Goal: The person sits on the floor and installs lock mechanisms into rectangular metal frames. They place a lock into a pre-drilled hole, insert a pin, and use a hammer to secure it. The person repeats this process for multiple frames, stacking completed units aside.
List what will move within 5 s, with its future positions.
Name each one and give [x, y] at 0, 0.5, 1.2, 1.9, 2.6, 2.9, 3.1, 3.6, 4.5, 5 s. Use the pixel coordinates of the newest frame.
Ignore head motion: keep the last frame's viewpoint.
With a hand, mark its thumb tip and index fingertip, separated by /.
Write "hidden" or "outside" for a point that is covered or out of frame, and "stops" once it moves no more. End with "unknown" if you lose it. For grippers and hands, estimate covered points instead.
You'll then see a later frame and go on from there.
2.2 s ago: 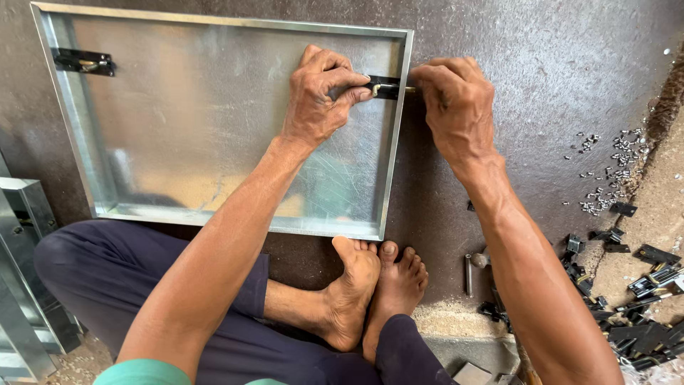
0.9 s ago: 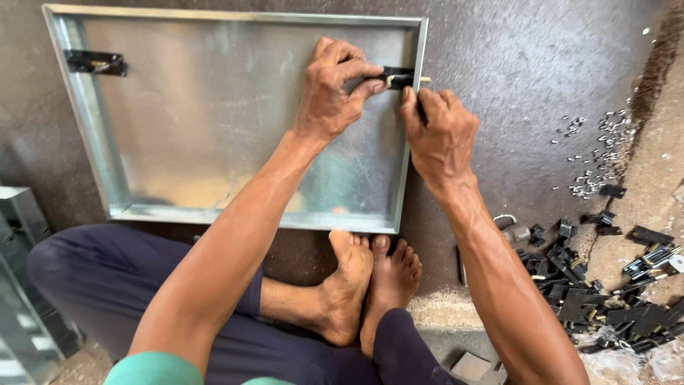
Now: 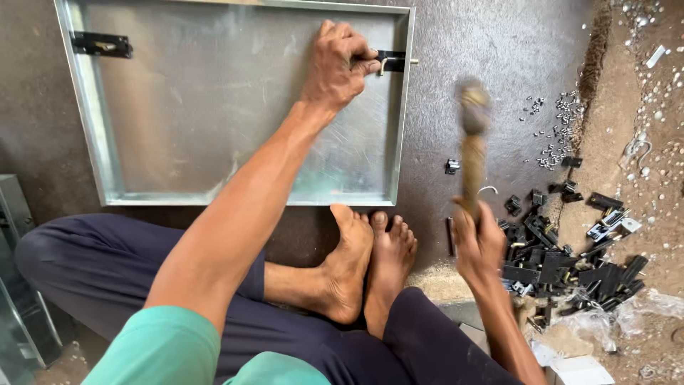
wooden-handled hammer: [471, 150] [435, 94] [574, 183] [660, 174] [547, 152] [580, 187] [587, 192] [490, 152] [663, 157] [500, 248]
black sliding bolt latch: [387, 62] [380, 65] [400, 49] stops
thin steel punch: [450, 236] hidden hidden [402, 41] [430, 55] [427, 208] [441, 264] stops
thick cylindrical steel punch: hidden hidden hidden hidden hidden hidden [485, 219] [398, 15] [407, 41] [453, 218]
left hand: [375, 73]/[369, 68] [375, 74]/[370, 70] [447, 222]/[461, 223] [397, 47]/[401, 44] [413, 70]/[415, 67] [468, 246]/[485, 247] [473, 223]/[487, 212] [385, 40]/[393, 15] [388, 46]/[396, 28] [389, 70]/[386, 50]
right hand: [463, 220]/[465, 210] [433, 148]/[432, 172] [540, 236]/[513, 245] [592, 182]/[552, 203] [535, 199]/[520, 225] [561, 241]/[539, 258] [561, 242]/[537, 259] [486, 214]/[475, 236] [491, 163]/[475, 158] [515, 275]/[528, 283]

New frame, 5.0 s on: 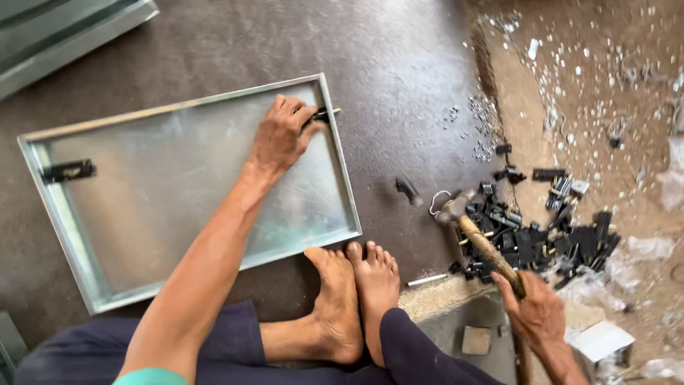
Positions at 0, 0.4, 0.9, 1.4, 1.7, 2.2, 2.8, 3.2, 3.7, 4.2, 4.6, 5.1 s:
rectangular sheet-metal frame: [198, 192] [198, 192] [194, 187] [209, 189] [214, 182] [220, 195] [220, 195] [220, 195] [220, 195] [220, 195] [220, 195] outside
wooden-handled hammer: [486, 248] [471, 221] [471, 221] [471, 221] [491, 226] [380, 168] [396, 147] [399, 122] [543, 130] [435, 166] [369, 175] hidden
black sliding bolt latch: [318, 117] [318, 117] [304, 101] [296, 110] [297, 102] [320, 113] [320, 113] [320, 113] [320, 113] [320, 113] [320, 113] [103, 238]
left hand: [325, 130]/[317, 116] [294, 210]/[289, 206] [238, 235]/[223, 232] [286, 245]/[270, 250] [286, 244]/[275, 245] [308, 113]/[285, 85] [312, 106]/[291, 84] [314, 111]/[286, 73] [319, 112]/[287, 73] [325, 95]/[302, 85] [246, 238]/[259, 246] outside
right hand: [499, 271]/[515, 275] [458, 120]/[462, 115] [347, 160]/[341, 145] [434, 220]/[448, 198] [483, 258]/[506, 245] [389, 218]/[393, 225] [394, 206]/[399, 223] [396, 193]/[396, 206] [429, 194]/[422, 197] [451, 205]/[465, 218] [295, 216]/[298, 190] [308, 168]/[304, 161]

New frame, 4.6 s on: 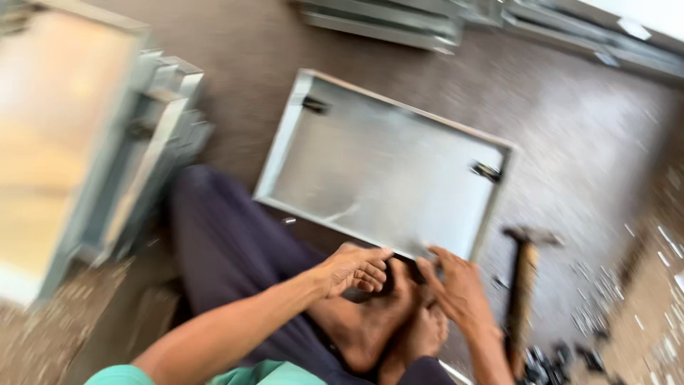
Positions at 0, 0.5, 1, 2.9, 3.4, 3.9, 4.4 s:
rectangular sheet-metal frame: [385, 171] [215, 146] [16, 148] stops
wooden-handled hammer: [522, 294] hidden hidden outside [480, 371] stops
black sliding bolt latch: [486, 171] [342, 171] [148, 145] hidden hidden hidden hidden
black sliding bolt latch: hidden hidden hidden hidden hidden [524, 382] [376, 203]
left hand: [385, 246]/[382, 259] [121, 208]/[91, 182] [21, 250]/outside unknown
right hand: [433, 266]/[446, 251] [463, 243]/[462, 236] [368, 269]/[369, 258] outside outside outside/[546, 382] [483, 314]/[494, 306]

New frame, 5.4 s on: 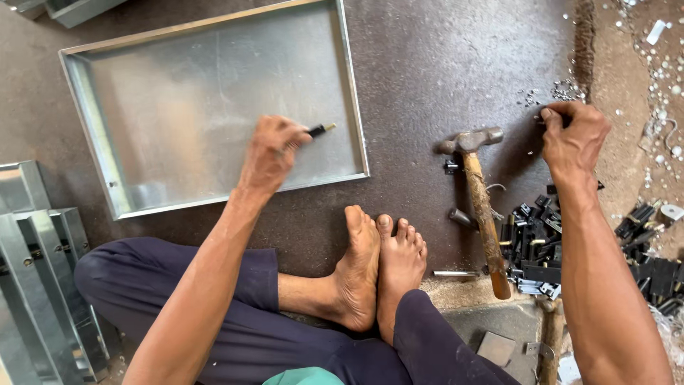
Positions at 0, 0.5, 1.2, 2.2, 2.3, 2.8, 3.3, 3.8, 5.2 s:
wooden-handled hammer: [481, 209] [481, 209] [481, 209] [471, 192] [441, 178] [407, 158] [573, 176] [484, 189] [537, 222]
black sliding bolt latch: [314, 132] [340, 141] [349, 137] [373, 133] [376, 129] [377, 128] stops
thin steel punch: [456, 274] [456, 274] [456, 274] [456, 274] [456, 274] [456, 274] [456, 274] [367, 103] [486, 210]
thick cylindrical steel punch: [463, 219] [463, 219] [463, 219] [463, 219] [463, 219] [463, 219] [463, 219] [463, 219] [432, 161]
left hand: [306, 139]/[307, 130] [335, 148]/[338, 128] [340, 148]/[337, 134] [372, 143]/[361, 131] [368, 142]/[361, 133] [365, 137]/[360, 136] [455, 269]/[458, 263] [378, 117]/[385, 107] [432, 180]/[439, 169]
right hand: [546, 114]/[548, 114] [431, 136]/[434, 131] [362, 146]/[372, 148] [468, 240]/[468, 243] [448, 234]/[447, 243] [420, 203]/[430, 222] [541, 237]/[523, 257] [483, 247]/[477, 266] [520, 277]/[511, 297]

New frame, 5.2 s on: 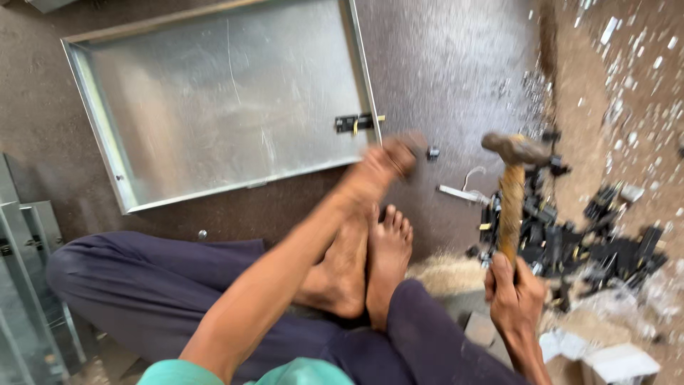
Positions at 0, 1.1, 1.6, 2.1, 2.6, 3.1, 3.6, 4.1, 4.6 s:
rectangular sheet-metal frame: [224, 102] [224, 102] [224, 102] [224, 102] [224, 102] [236, 88] [245, 107] [239, 111] [233, 111]
wooden-handled hammer: [512, 203] [465, 131] [479, 188] [498, 215] [498, 215] [498, 215] [501, 223] [425, 150] [434, 143]
black sliding bolt latch: [355, 123] [355, 123] [355, 123] [355, 123] [355, 123] [378, 46] [373, 90] [361, 92] [362, 93]
thick cylindrical steel punch: [411, 148] [373, 87] [382, 104] [474, 244] stops
left hand: [413, 165]/[420, 154] [361, 97]/[365, 83] [366, 117]/[374, 97] [388, 153]/[371, 105] [368, 170]/[353, 123] [339, 120]/[319, 109] [343, 153]/[337, 143] stops
right hand: [497, 256]/[489, 276] [460, 202]/[452, 198] [477, 235]/[478, 246] [550, 108]/[558, 99] [525, 126]/[522, 134] [367, 126]/[379, 104] [506, 255]/[524, 259] [423, 203]/[424, 216] [430, 196]/[430, 216]

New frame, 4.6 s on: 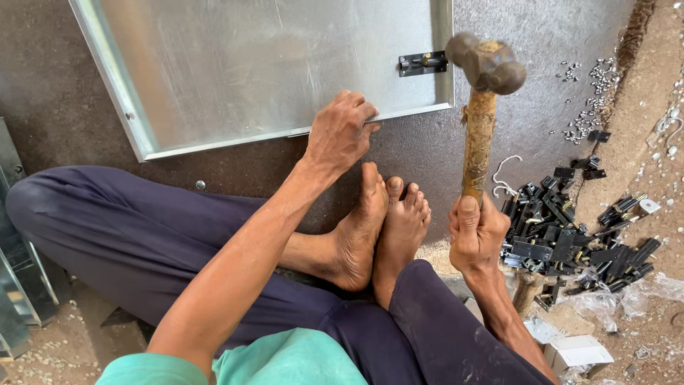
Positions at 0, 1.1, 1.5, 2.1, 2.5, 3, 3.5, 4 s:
rectangular sheet-metal frame: [267, 53] [264, 21] [264, 21] [264, 21] outside [245, 36] [261, 23] [227, 48]
wooden-handled hammer: [479, 137] [444, 148] [434, 147] [523, 165] [523, 186] stops
black sliding bolt latch: [423, 64] [427, 67] [427, 67] [427, 67] [251, 29] outside outside outside
left hand: [377, 124]/[374, 113] [394, 45]/[393, 28] [394, 40]/[392, 33] [369, 83]/[345, 62] outside [260, 168]/[252, 144] [333, 144]/[318, 134] [372, 74]/[375, 52]
right hand: [470, 201]/[459, 218] [457, 198]/[447, 206] [455, 206]/[447, 204] [514, 205]/[527, 201] [401, 131]/[445, 79] [487, 171]/[487, 144] [587, 227]/[600, 236] [578, 72]/[590, 62]

